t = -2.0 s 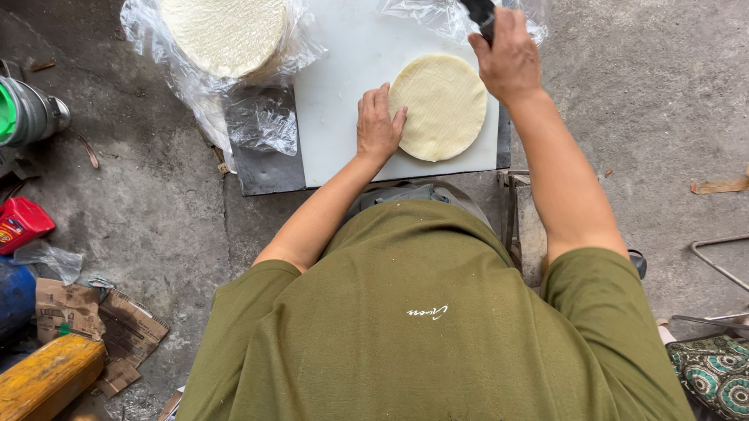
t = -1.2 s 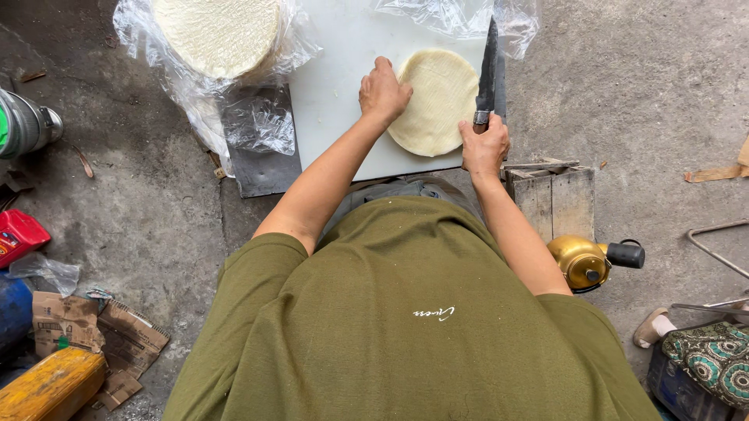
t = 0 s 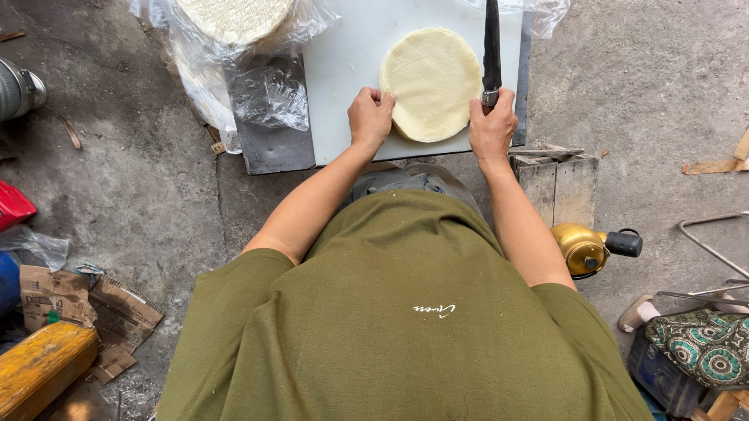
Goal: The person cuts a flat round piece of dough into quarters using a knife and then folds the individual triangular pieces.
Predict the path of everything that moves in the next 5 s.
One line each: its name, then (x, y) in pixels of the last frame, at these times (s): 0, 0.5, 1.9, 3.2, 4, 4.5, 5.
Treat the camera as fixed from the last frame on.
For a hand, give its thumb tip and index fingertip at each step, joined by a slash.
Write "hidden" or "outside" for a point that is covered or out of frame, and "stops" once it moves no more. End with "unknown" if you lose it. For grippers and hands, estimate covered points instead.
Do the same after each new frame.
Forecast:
knife with wooden handle: (491, 61) (462, 93) (450, 127) (489, 107) (439, 86) stops
left hand: (393, 94)/(383, 99) (417, 108)/(419, 79) (417, 90)/(432, 37) (422, 99)/(428, 81) (413, 84)/(432, 44) (416, 89)/(440, 52) (415, 89)/(440, 54)
right hand: (475, 100)/(493, 96) (450, 136)/(475, 103) (444, 176)/(459, 143) (469, 136)/(500, 111) (432, 132)/(448, 94) stops

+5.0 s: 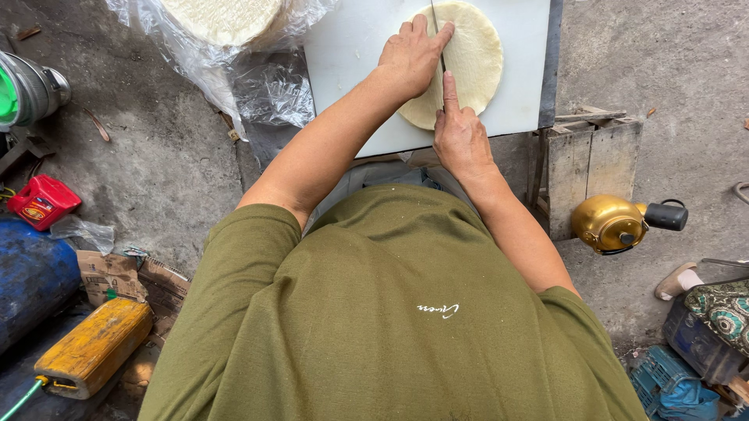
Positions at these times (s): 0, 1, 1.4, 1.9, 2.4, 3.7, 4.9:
knife with wooden handle: (444, 63) (434, 43) (440, 59) (445, 69) (442, 73) (445, 92) (454, 125)
left hand: (421, 65)/(448, 21) (420, 66)/(445, 24) (415, 67)/(446, 24) (418, 66)/(450, 21) (415, 65)/(447, 17) (415, 66)/(446, 11) (430, 101)/(470, 51)
right hand: (439, 116)/(452, 71) (437, 107)/(449, 58) (440, 115)/(450, 67) (448, 127)/(459, 81) (445, 128)/(454, 82) (450, 155)/(459, 113) (449, 168)/(471, 132)

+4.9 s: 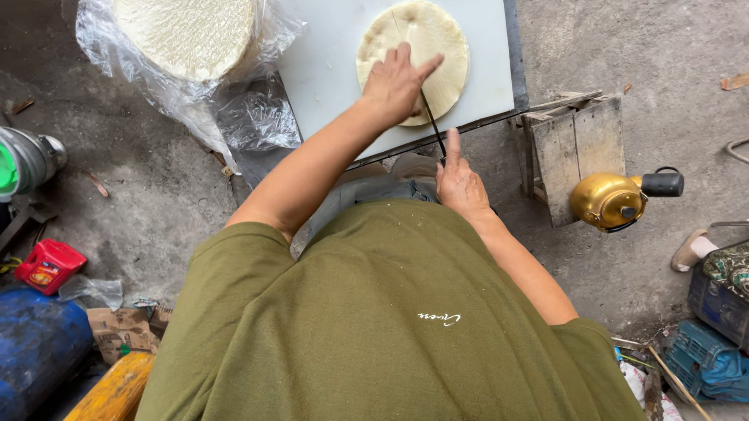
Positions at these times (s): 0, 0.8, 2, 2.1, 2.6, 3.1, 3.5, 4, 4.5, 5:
knife with wooden handle: (435, 126) (432, 131) (476, 188) (475, 106) (447, 58) (444, 57) (442, 56) (424, 84) (415, 82) (412, 80)
left hand: (409, 107)/(438, 55) (404, 118)/(436, 66) (410, 92)/(397, 51) (386, 78)/(356, 50) (384, 68)/(352, 56) (380, 65)/(362, 56) (377, 63)/(360, 52) (393, 71)/(390, 36) (392, 72)/(389, 35) (389, 78)/(389, 37)
right hand: (438, 168)/(453, 130) (441, 167)/(450, 166) (482, 193)/(503, 164) (479, 156)/(498, 123) (463, 118)/(448, 76) (459, 116)/(446, 76) (459, 116)/(444, 73) (440, 127)/(438, 103) (428, 124)/(427, 103) (424, 115)/(424, 95)

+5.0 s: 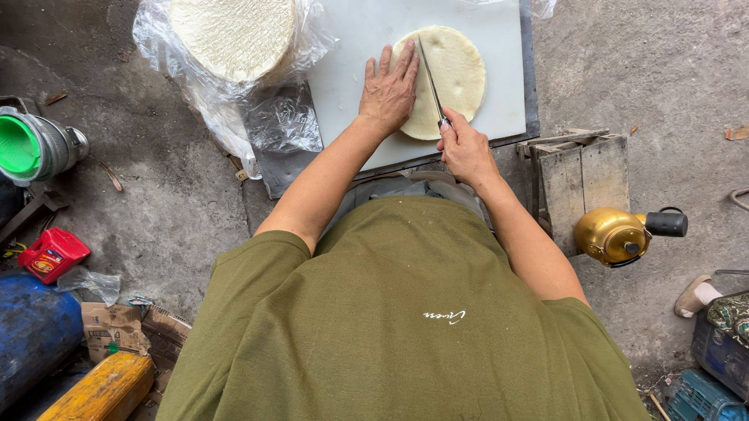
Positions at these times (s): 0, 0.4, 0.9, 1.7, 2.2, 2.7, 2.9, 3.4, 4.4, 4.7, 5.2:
knife with wooden handle: (434, 94) (431, 84) (441, 113) (470, 179) (464, 60) (458, 54) (459, 54) (457, 52) (405, 52) (370, 66) (370, 76)
half-round dough piece: hidden hidden hidden hidden hidden hidden hidden hidden (353, 99) (312, 111) (331, 103)
left hand: (410, 93)/(414, 55) (407, 93)/(413, 53) (407, 94)/(414, 54) (413, 96)/(418, 55) (409, 81)/(384, 73) (412, 83)/(381, 73) (411, 83)/(379, 69) (407, 81)/(391, 91) (345, 103)/(342, 93) (289, 124)/(280, 93) (305, 114)/(302, 82)
right hand: (443, 127)/(443, 109) (436, 113)/(436, 95) (452, 158)/(450, 142) (489, 212)/(481, 202) (468, 105)/(475, 78) (460, 103)/(467, 76) (461, 103)/(468, 75) (462, 105)/(469, 76) (429, 103)/(427, 75) (381, 104)/(384, 72) (374, 115)/(358, 94)

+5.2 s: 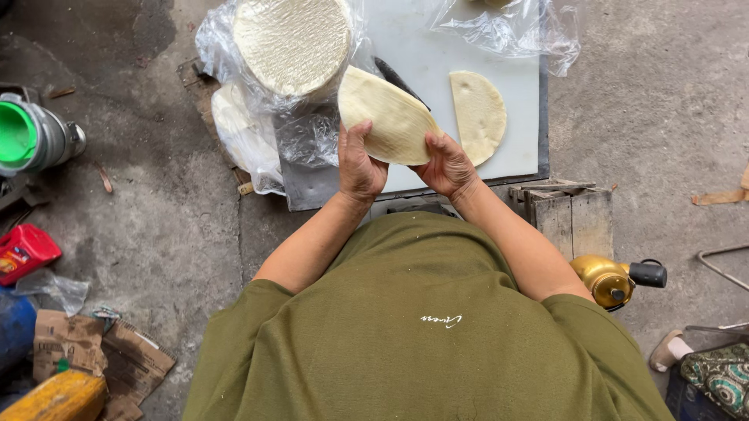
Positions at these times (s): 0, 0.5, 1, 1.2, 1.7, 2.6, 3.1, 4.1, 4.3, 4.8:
knife with wooden handle: (399, 84) (399, 84) (399, 84) (399, 84) (399, 84) (399, 84) (399, 84) (418, 115) (424, 103) (424, 103)
flat pale dough: (477, 115) (477, 115) hidden hidden hidden (492, 119) (492, 123) (489, 139) (491, 140) (517, 134)
half-round dough piece: (389, 119) (464, 146) (480, 121) (477, 117) (479, 121) hidden hidden hidden hidden hidden
left hand: (367, 124)/(363, 98) (425, 163)/(423, 155) (481, 166)/(485, 166) (479, 158)/(487, 162) (478, 164)/(488, 170) (484, 122)/(456, 102) (483, 125)/(453, 104) (455, 184)/(465, 168) (469, 174)/(464, 139) (490, 154)/(484, 145)
right hand: (428, 132)/(408, 116) (496, 123)/(512, 100) (474, 93)/(470, 67) (465, 85)/(459, 59) (467, 84)/(464, 56) (512, 127)/(525, 87) (502, 121)/(518, 87) (479, 109)/(484, 88) (489, 111)/(490, 92) (545, 107)/(550, 85)

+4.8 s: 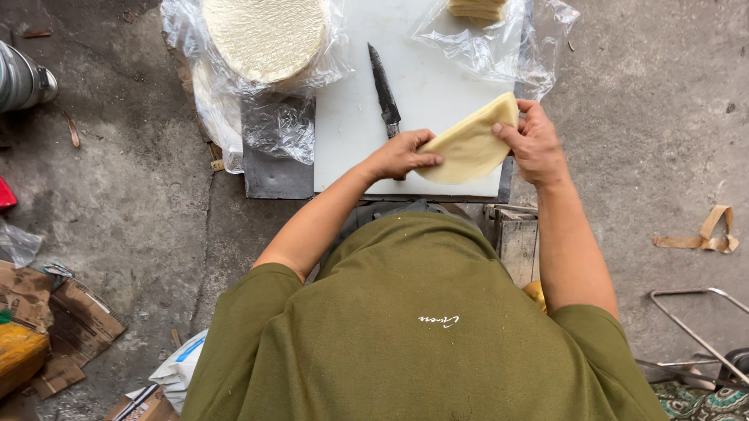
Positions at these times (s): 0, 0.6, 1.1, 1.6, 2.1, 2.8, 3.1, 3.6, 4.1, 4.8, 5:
knife with wooden handle: (387, 103) (387, 103) (387, 103) (386, 103) (431, 105) (538, 173) (507, 150) (492, 156) (488, 156) stops
flat pale dough: (468, 145) (452, 133) (447, 131) (472, 130) stops
left hand: (442, 160)/(439, 151) (416, 119)/(416, 105) (406, 130)/(423, 111) (379, 119)/(372, 102) (399, 155)/(396, 142) (447, 129)/(452, 105) (459, 146)/(463, 123) (466, 155)/(468, 131) (464, 157)/(464, 128) (460, 158)/(458, 129) (448, 148)/(446, 122)
right hand: (495, 122)/(504, 101) (480, 133)/(500, 129) (439, 166)/(442, 105) (388, 159)/(396, 131) (437, 155)/(446, 127) (525, 201)/(542, 178) (499, 197)/(509, 167) (486, 198)/(493, 169) (486, 199)/(490, 170) stops

